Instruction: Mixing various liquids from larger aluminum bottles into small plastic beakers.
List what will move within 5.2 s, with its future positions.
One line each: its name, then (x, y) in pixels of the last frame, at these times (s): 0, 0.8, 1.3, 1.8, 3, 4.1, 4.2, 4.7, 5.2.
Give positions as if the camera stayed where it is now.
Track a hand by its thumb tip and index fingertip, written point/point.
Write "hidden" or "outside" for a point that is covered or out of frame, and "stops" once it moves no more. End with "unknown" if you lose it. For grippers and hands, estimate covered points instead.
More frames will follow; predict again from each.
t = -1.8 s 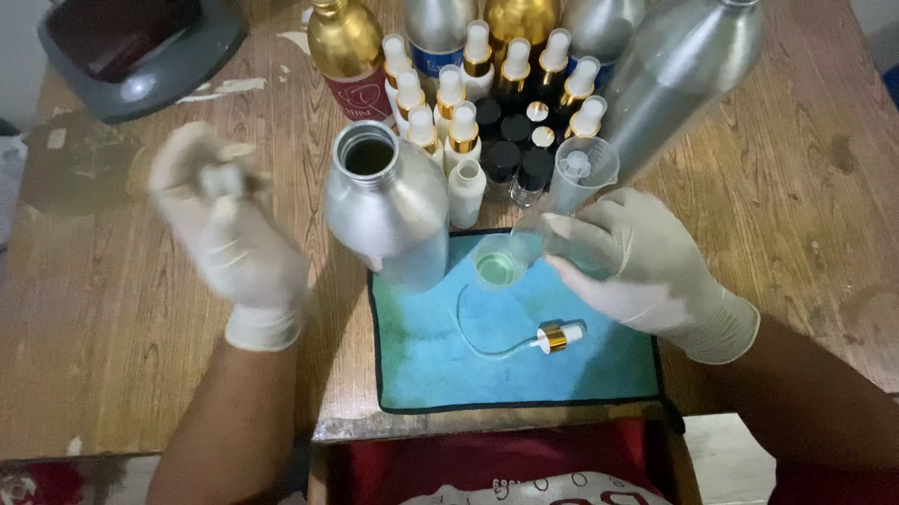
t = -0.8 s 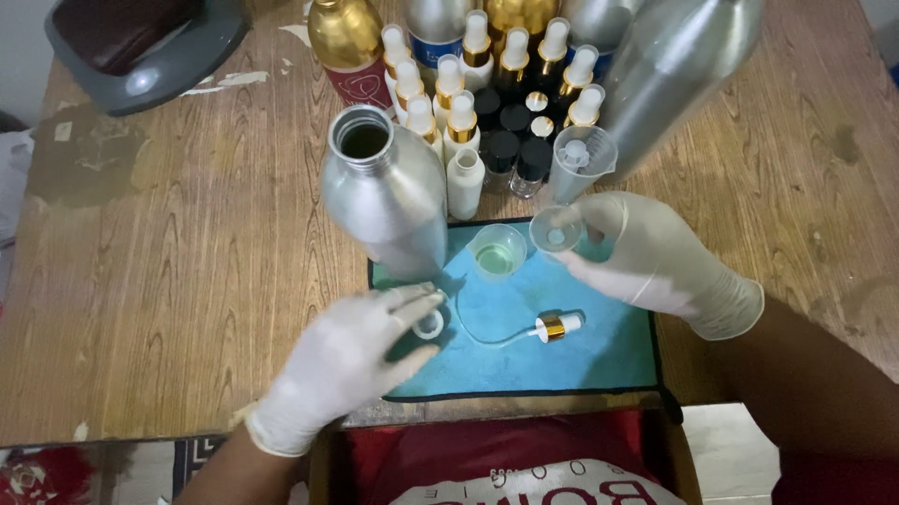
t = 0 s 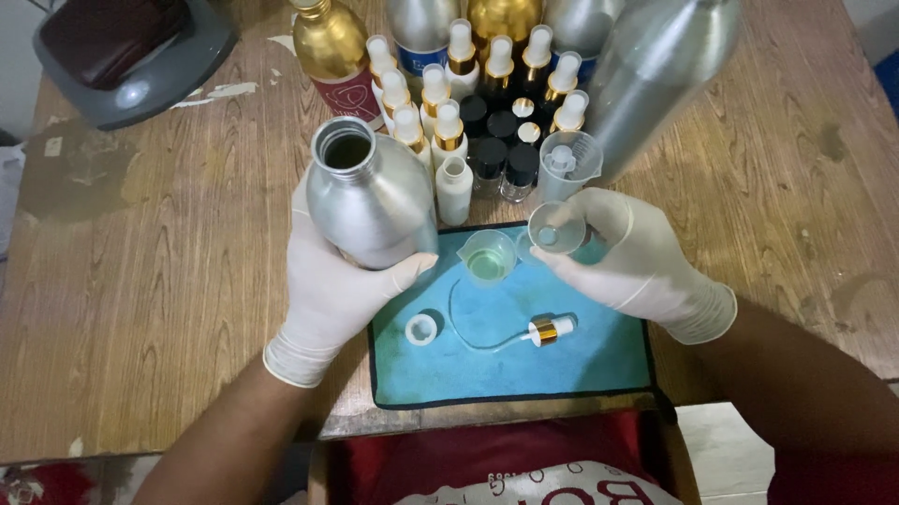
large aluminum bottle: (374, 203) (398, 244) (395, 239) (393, 229) (403, 224) (346, 210) (323, 206) (353, 222) (360, 217)
small clear measuring cup: (553, 230) (554, 225) (553, 233) (556, 233) (559, 233) (533, 225) (528, 224) (511, 226) (514, 227)
left hand: (434, 266)/(339, 156) (417, 299)/(385, 166) (412, 284)/(414, 165) (411, 281)/(432, 156) (428, 265)/(441, 152) (399, 280)/(340, 164) (388, 277)/(297, 161) (398, 291)/(331, 178) (407, 293)/(353, 172)
right hand: (538, 252)/(550, 230) (540, 255)/(554, 227) (539, 263)/(549, 233) (536, 262)/(552, 232) (539, 263)/(553, 231) (538, 251)/(531, 218) (536, 248)/(530, 216) (539, 240)/(526, 209) (546, 235)/(519, 215)

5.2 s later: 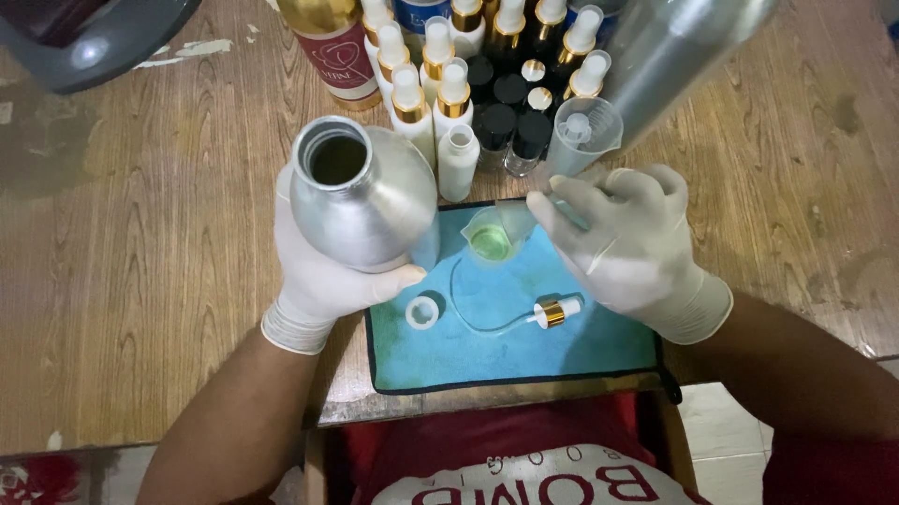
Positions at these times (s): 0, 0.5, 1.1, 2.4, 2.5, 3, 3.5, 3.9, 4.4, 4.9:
large aluminum bottle: (368, 203) (376, 201) (376, 201) (393, 215) (393, 215) (393, 215) (393, 215) (393, 215) (390, 212) (376, 211)
white plastic bottle cap: (421, 311) (421, 311) (421, 311) (431, 320) (431, 321) (410, 340) (307, 218) (318, 177) (331, 166) (333, 182)
small clear measuring cup: (531, 213) (567, 207) (564, 233) (578, 226) stops
left hand: (419, 287)/(357, 151) (425, 281)/(357, 152) (427, 282)/(355, 153) (455, 363)/(443, 300) (453, 360)/(440, 297) (424, 365)/(423, 324) (338, 285)/(297, 156) (339, 219)/(332, 90) (365, 223)/(357, 95) (354, 237)/(372, 34)
right hand: (563, 222)/(535, 201) (568, 237)/(561, 196) (569, 257)/(551, 231) (600, 277)/(561, 208) (606, 279)/(561, 212) (602, 281)/(577, 219) (653, 260)/(633, 144) (440, 300)/(392, 62) (420, 263)/(378, 124) (421, 265)/(371, 129)

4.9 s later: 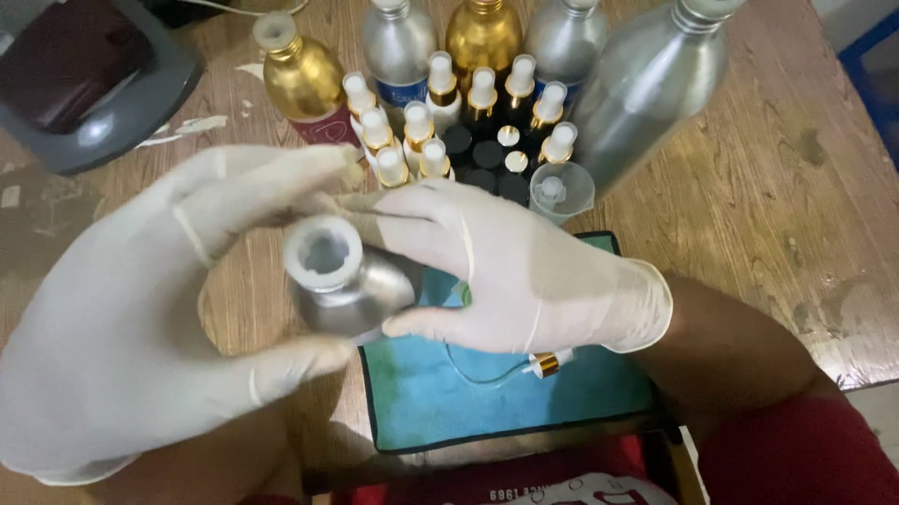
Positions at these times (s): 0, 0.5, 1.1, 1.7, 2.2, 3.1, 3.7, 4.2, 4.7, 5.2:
large aluminum bottle: (358, 290) (362, 299) (353, 285) (356, 295) (353, 291) (359, 298) (307, 248) (283, 186) (288, 166) (298, 161)
white plastic bottle cap: (322, 252) (314, 259) (305, 251) (317, 268) (310, 253) (311, 255) (209, 193) (189, 115) (193, 78) (203, 71)
white plastic bottle cap: (709, 6) (709, 6) (709, 6) (709, 6) (709, 6) (709, 6) outside outside outside (723, 1)
left hand: (336, 328)/(343, 163) (282, 320)/(335, 237) (346, 347)/(333, 155) (307, 305)/(349, 219) (307, 293)/(315, 204) (402, 283)/(334, 224) (280, 172)/outside (248, 106)/outside (232, 100)/(167, 7) (241, 104)/(191, 95)
right hand: (401, 339)/(350, 223) (402, 348)/(353, 234) (396, 339)/(352, 216) (398, 342)/(352, 227) (405, 333)/(357, 219) (398, 342)/(352, 217) (579, 140)/(589, 16) (727, 49)/(730, 29) (713, 42)/(721, 16) (704, 43)/(709, 31)

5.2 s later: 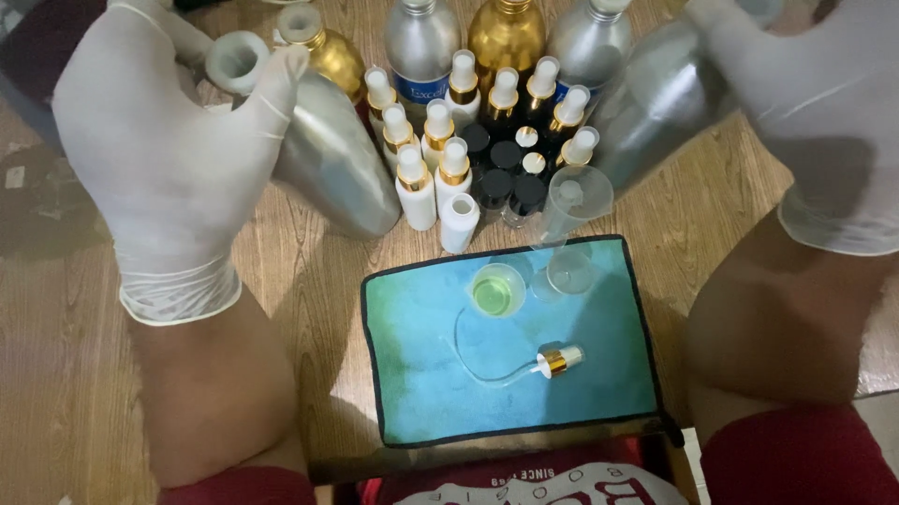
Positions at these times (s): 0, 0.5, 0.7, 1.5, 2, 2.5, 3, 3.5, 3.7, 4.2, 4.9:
large aluminum bottle: (326, 154) (340, 148) (336, 132) stops
white plastic bottle cap: (237, 62) (265, 43) (276, 41) stops
large aluminum bottle: (663, 95) (686, 99) (686, 99) (722, 104) (768, 252) (734, 267) (734, 271) (734, 275) (723, 279) (728, 277) (714, 275)
white plastic bottle cap: (756, 7) (771, 6) (771, 6) (817, 3) hidden hidden hidden hidden hidden hidden hidden
left hand: (268, 94)/(220, 84) (291, 93)/(234, 50) (240, 107)/(160, 29) (624, 155)/outside (827, 234)/outside (801, 279)/(895, 181) (782, 251)/(877, 200) (761, 268)/(847, 214) (765, 261)/(841, 208) (782, 248)/(802, 190) (885, 227)/(789, 226)

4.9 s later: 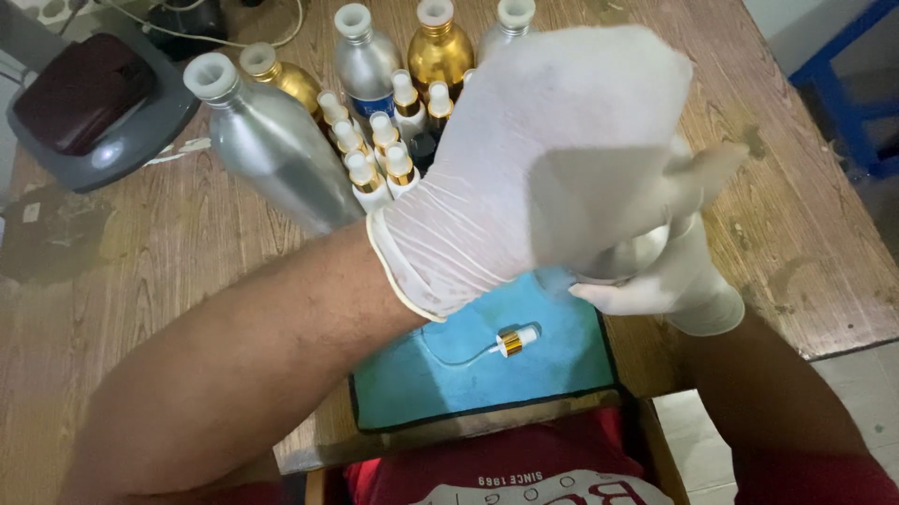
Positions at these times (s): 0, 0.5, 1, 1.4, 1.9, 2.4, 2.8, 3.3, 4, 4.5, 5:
large aluminum bottle: (618, 255) (657, 241) (629, 261) (617, 260) (612, 261) (609, 263) (607, 260) stops
white plastic bottle cap: hidden (460, 258) (418, 292) (423, 288) stops
left hand: (709, 194)/(656, 203) (471, 296)/(465, 231) (422, 318)/(410, 288) (421, 311)/(413, 281) stops
right hand: (587, 295)/(608, 167) (635, 306)/(648, 169) (609, 327)/(594, 214) (605, 321)/(585, 216) (596, 319)/(579, 228) (604, 323)/(577, 237) (599, 319)/(577, 232) (587, 311)/(579, 235) (590, 313)/(578, 233) (592, 314)/(575, 230) (597, 321)/(577, 227)

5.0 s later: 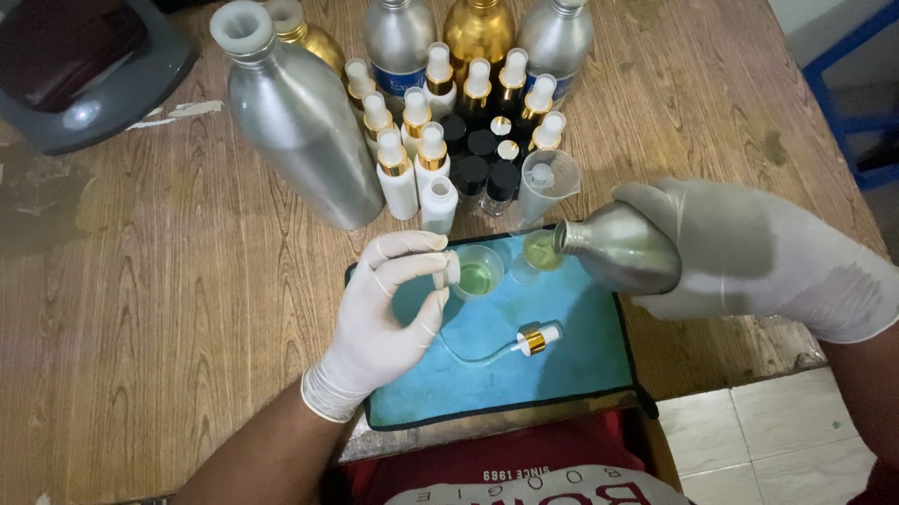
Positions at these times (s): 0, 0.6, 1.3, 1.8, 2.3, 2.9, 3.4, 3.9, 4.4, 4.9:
large aluminum bottle: (638, 248) (657, 240) (717, 262) (704, 268) (697, 256) (688, 252) (687, 260) (694, 257) (691, 257) (686, 262)
white plastic bottle cap: (448, 268) (443, 255) hidden hidden (755, 205) (755, 198) (749, 195) (766, 199) stops
left hand: (443, 294)/(439, 262) (437, 282)/(431, 247) (792, 229)/(839, 166) (776, 253)/(776, 194) (744, 235)/(860, 158) (770, 259)/outside (751, 242)/(829, 134) (746, 227)/(836, 184) (779, 247)/(877, 143) (784, 225)/outside
right hand: (628, 314)/(609, 215) (648, 311)/(641, 186) (672, 298)/(700, 159) (633, 293)/(672, 243) (619, 296)/(655, 204) (618, 297)/(684, 193) (633, 301)/(690, 166) (635, 302)/(692, 163) (624, 301)/(692, 176) (628, 288)/(687, 188)

